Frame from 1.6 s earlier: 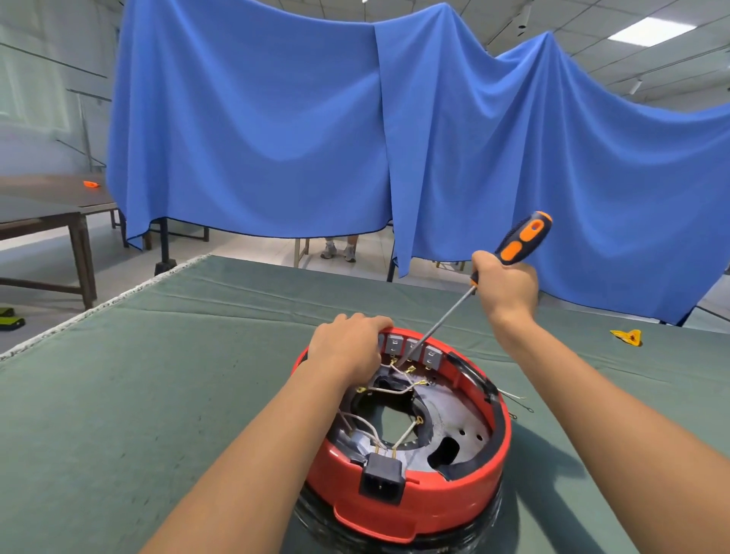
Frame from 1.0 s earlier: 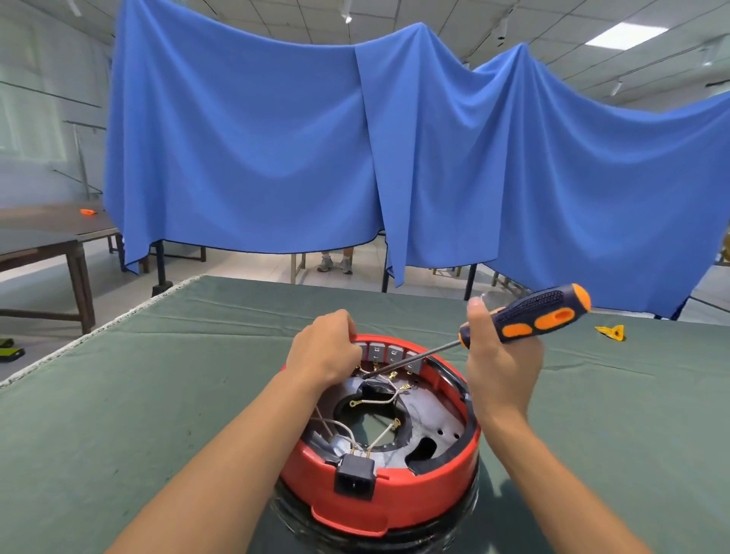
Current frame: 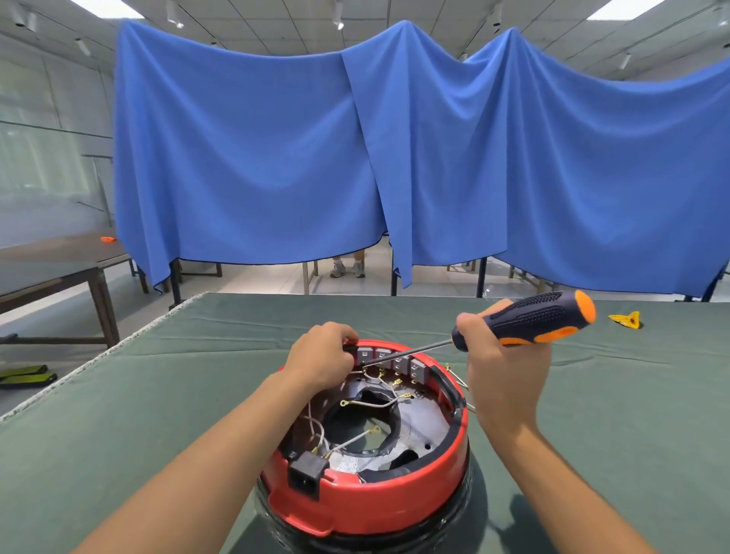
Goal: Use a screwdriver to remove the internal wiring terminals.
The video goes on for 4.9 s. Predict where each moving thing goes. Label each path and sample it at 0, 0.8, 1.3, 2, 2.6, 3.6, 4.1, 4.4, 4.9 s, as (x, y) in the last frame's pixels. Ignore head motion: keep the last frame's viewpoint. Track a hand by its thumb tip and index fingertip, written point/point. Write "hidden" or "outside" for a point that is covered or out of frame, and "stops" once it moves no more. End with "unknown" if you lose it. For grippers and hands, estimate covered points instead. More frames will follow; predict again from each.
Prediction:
navy and orange screwdriver: (465, 338) (459, 348) (453, 352) (446, 295) (454, 299) (436, 285) (435, 346) (440, 349) (443, 351)
right hand: (461, 322)/(472, 339) (456, 327)/(467, 347) (451, 331)/(461, 349) (445, 278)/(455, 294) (455, 282)/(459, 296) (433, 268)/(438, 279) (432, 329)/(441, 344) (438, 329)/(446, 345) (442, 331)/(449, 346)

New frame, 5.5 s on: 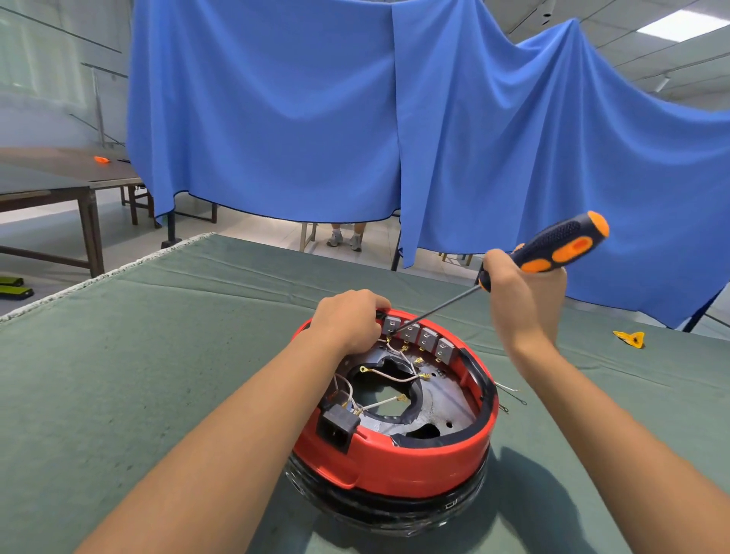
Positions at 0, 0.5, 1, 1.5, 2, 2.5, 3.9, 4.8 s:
navy and orange screwdriver: (488, 280) (490, 260) (504, 295) (493, 263) (475, 256) (502, 271) (528, 322) (534, 324)
round red and black cooker base: (391, 418) (391, 418) (391, 418) (391, 418) (391, 418) (391, 432) (376, 432) (428, 441)
left hand: (370, 315)/(394, 302) (362, 316)/(391, 306) (363, 314)/(393, 301) (362, 322)/(390, 313) (360, 325)/(381, 319) (360, 324)/(382, 308) (356, 327)/(377, 316) (413, 346)/(432, 337)
right hand: (492, 261)/(503, 279) (491, 245)/(496, 254) (505, 280)/(522, 300) (495, 248)/(495, 268) (478, 239)/(482, 252) (503, 250)/(519, 271) (547, 282)/(532, 312) (548, 294)/(537, 325)

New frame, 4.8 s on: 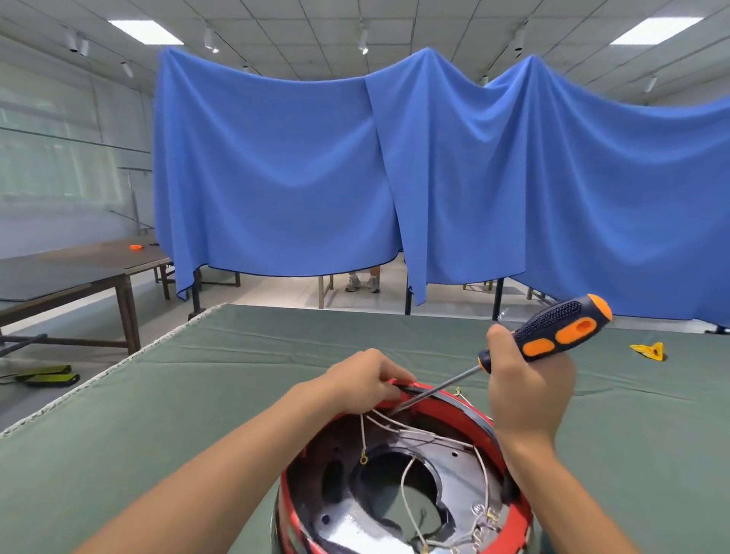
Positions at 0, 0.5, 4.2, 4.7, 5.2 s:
navy and orange screwdriver: (490, 361) (485, 359) hidden (442, 370) (407, 404)
round red and black cooker base: (405, 491) (407, 504) (419, 471) (420, 472) (390, 451)
left hand: (397, 393)/(417, 381) (340, 390)/(357, 386) (356, 395)/(374, 375) (355, 394)/(372, 379) (323, 393)/(322, 365)

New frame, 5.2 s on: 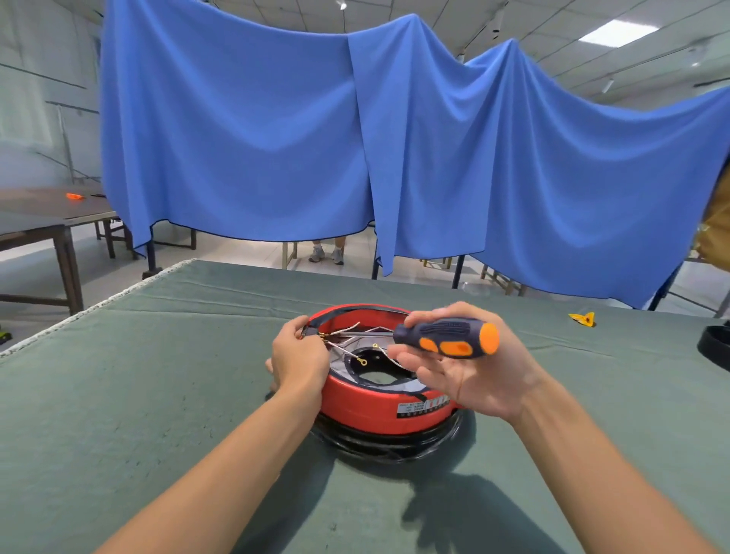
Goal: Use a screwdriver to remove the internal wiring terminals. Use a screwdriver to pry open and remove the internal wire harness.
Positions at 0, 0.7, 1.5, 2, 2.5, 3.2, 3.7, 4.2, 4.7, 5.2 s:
navy and orange screwdriver: (406, 335) (422, 327) (443, 337) (445, 340) (452, 343) (457, 341) (449, 345) (424, 357) (421, 314) (435, 315)
round red and black cooker base: (382, 380) (400, 366) (405, 366) (405, 366) (405, 366) (405, 366) (405, 366) (405, 366) (417, 381) (434, 406)
long white wire: hidden (395, 327) (395, 327) (395, 327) (395, 327) (395, 327) (395, 327) (395, 327) (395, 327) (429, 344)
left hand: (312, 339)/(310, 315) (317, 326)/(316, 311) (314, 328)/(321, 312) (313, 326)/(321, 311) (313, 326)/(320, 311) (314, 329)/(321, 314) (313, 329)/(320, 313) (315, 330)/(319, 314) (333, 334)/(352, 317) (390, 320)/(392, 327)
right hand: (426, 319)/(400, 327) (426, 344)/(413, 324) (453, 349)/(430, 329) (454, 352)/(433, 333) (462, 358)/(443, 339) (472, 360)/(448, 339) (455, 357)/(437, 336) (431, 360)/(421, 363) (409, 327)/(414, 325) (426, 324)/(429, 316)

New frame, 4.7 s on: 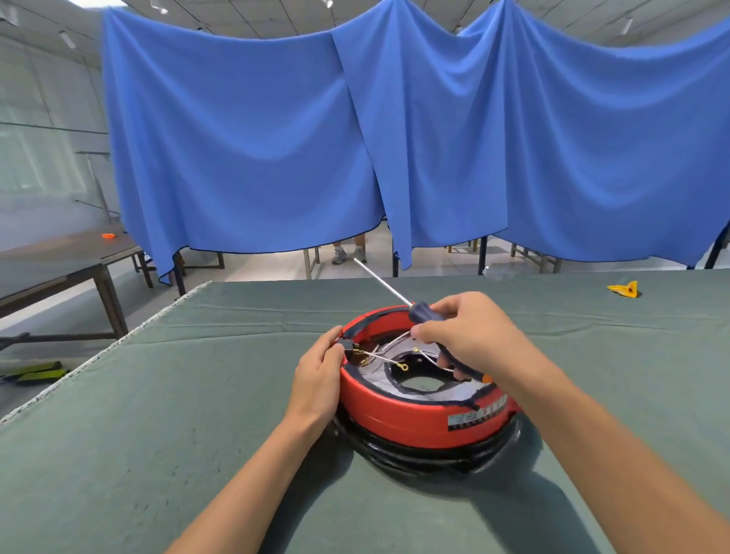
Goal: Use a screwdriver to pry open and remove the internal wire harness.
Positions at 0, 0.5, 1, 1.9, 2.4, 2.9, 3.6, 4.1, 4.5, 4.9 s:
navy and orange screwdriver: (423, 315) (442, 312) (453, 305) (465, 298) (463, 301) (460, 303) (453, 299) (430, 315) (439, 328) (445, 341)
round red and black cooker base: (425, 391) (445, 418) (449, 419) (449, 414) (446, 417) (447, 415) (442, 428) (351, 447) (350, 404) (346, 400)
long white wire: (383, 347) (426, 352) (439, 349) (420, 339) (424, 311) (361, 320) hidden hidden hidden hidden
left hand: (337, 346)/(355, 325) (395, 324)/(398, 330) (398, 336)/(395, 328) (400, 317)/(396, 324) (392, 293)/(394, 299) (353, 299)/(349, 304) (347, 358)/(380, 353) (321, 337)/(330, 328) (314, 320)/(320, 305) (325, 330)/(341, 297)
right hand: (412, 331)/(417, 328) (434, 323)/(436, 314) (442, 316)/(447, 308) (454, 309)/(461, 301) (451, 311)/(456, 306) (449, 315)/(452, 307) (446, 308)/(447, 306) (425, 324)/(427, 322) (443, 337)/(439, 339) (442, 337)/(449, 346)

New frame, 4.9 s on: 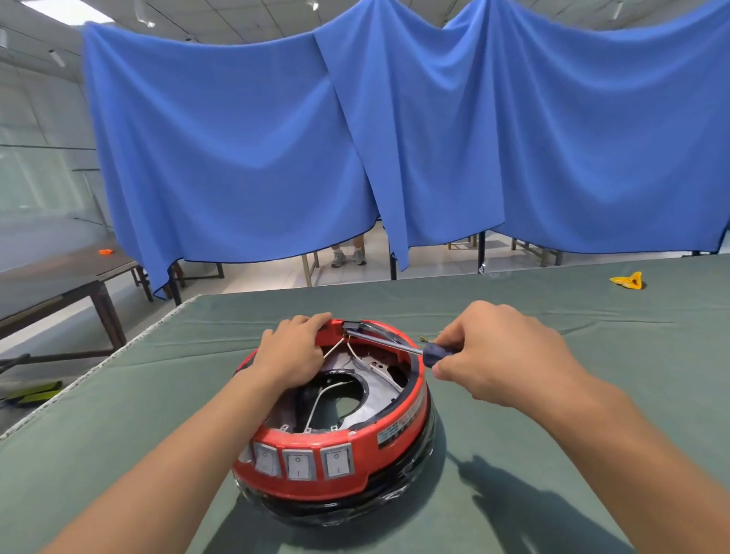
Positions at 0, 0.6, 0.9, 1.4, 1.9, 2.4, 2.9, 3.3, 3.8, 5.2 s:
navy and orange screwdriver: (435, 355) (430, 361) (429, 362) (435, 363) (448, 335) (464, 322) (421, 367) (449, 338) (458, 340) (431, 353)
round red and black cooker base: (334, 420) (333, 420) (333, 420) (333, 420) (333, 420) (333, 420) (333, 420) (333, 420) (333, 420) (340, 442)
short white wire with ring terminal: (333, 350) (333, 350) (333, 350) (333, 350) (333, 350) (333, 350) (333, 350) (333, 350) (331, 381) (317, 281)
left hand: (312, 344)/(328, 308) (308, 344)/(331, 306) (307, 338)/(331, 308) (312, 332)/(334, 310) (313, 336)/(339, 311) (316, 341)/(340, 312) (320, 340)/(343, 314) (324, 338)/(339, 314) (332, 348)/(328, 361) (327, 282)/(333, 295)
right hand: (431, 351)/(439, 360) (437, 351)/(448, 356) (436, 351)/(452, 360) (442, 350)/(455, 361) (428, 337)/(454, 337) (444, 329)/(470, 326) (426, 363)/(428, 369) (423, 339)/(445, 337) (433, 341)/(470, 350) (428, 380)/(440, 376)

